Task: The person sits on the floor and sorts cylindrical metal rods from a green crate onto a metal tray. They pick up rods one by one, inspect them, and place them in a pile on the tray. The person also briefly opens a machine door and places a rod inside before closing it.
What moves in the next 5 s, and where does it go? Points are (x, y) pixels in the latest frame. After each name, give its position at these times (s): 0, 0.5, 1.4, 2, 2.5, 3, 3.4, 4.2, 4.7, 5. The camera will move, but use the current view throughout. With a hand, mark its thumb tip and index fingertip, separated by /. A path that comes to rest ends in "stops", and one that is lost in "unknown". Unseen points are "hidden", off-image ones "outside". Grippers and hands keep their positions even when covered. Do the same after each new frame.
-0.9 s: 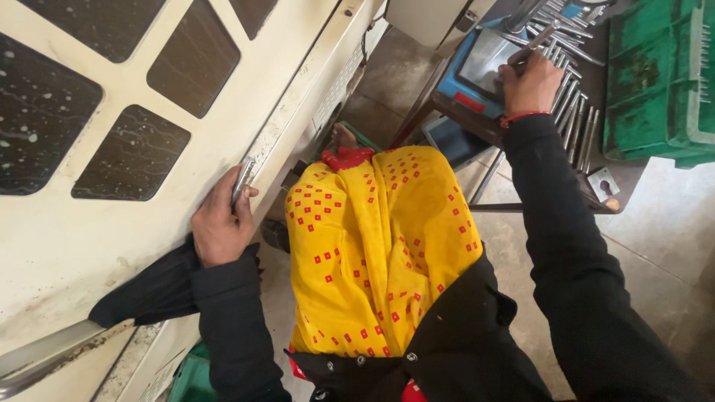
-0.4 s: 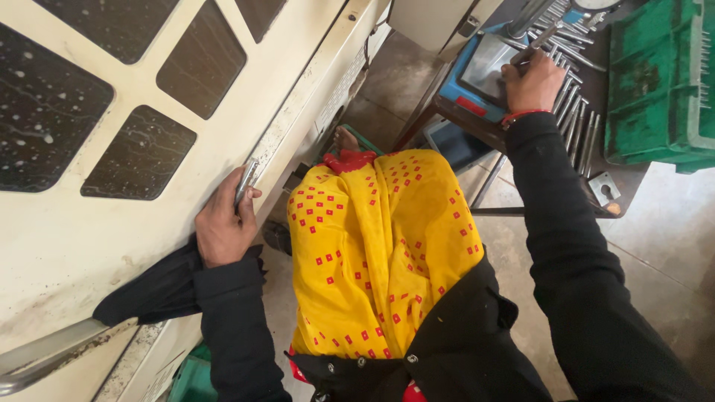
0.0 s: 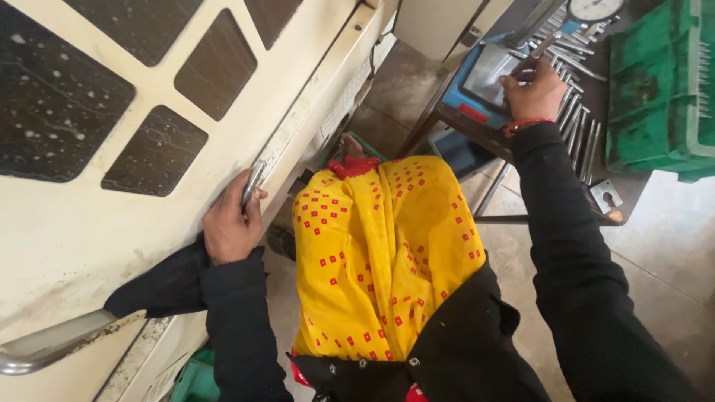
shiny steel rod: (254, 184) (325, 209) (512, 67) (514, 64) (522, 48) (523, 48) (521, 54) (513, 187) (699, 116) (703, 95)
shiny steel rod: (535, 55) (426, 149) (220, 184) (219, 182) (223, 183) (224, 183) (226, 181) (518, 191) (711, 119) (705, 103)
left hand: (253, 193)/(248, 170) (315, 199)/(328, 190) (234, 177)/(241, 170) (235, 173)/(241, 167) (238, 173)/(243, 168) (240, 174)/(245, 167) (242, 173)/(246, 167) (413, 206)/(417, 190) (253, 190)/(261, 182) (254, 188)/(259, 183)
right hand: (504, 78)/(523, 68) (427, 170)/(426, 167) (492, 87)/(504, 80) (488, 86)/(502, 85) (498, 71)/(509, 67) (495, 71)/(508, 66) (498, 68)/(505, 65) (503, 189)/(499, 190) (708, 104)/(708, 97) (688, 103)/(698, 90)

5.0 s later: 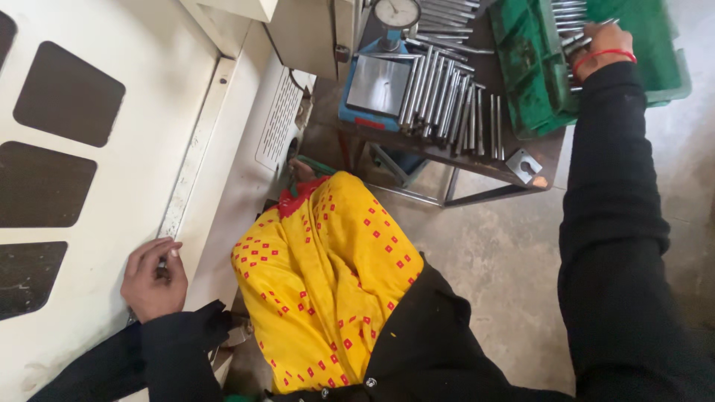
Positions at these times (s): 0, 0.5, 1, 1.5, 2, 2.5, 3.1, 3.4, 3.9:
smooth steel rod: (493, 125) (493, 125) (493, 110) (500, 125) (285, 263) (293, 313) (295, 363) (276, 340) (214, 359)
smooth steel rod: (499, 126) (499, 126) (503, 113) (508, 127) (295, 255) (295, 305) (298, 361) (281, 337) (301, 316)
left hand: (170, 249)/(174, 244) (174, 245)/(178, 240) (174, 250)/(176, 243) (170, 252)/(172, 246) (280, 272)/(273, 248) (267, 338)/(242, 317) (226, 332)/(271, 301) (264, 327)/(278, 310) (219, 366)/(208, 349)
right hand: (575, 45)/(580, 30) (496, 132)/(506, 119) (491, 134)/(511, 128) (500, 145)/(494, 149) (320, 272)/(312, 259) (274, 313)/(243, 304) (276, 335)/(243, 344) (276, 332)/(262, 324) (302, 332)/(290, 328)

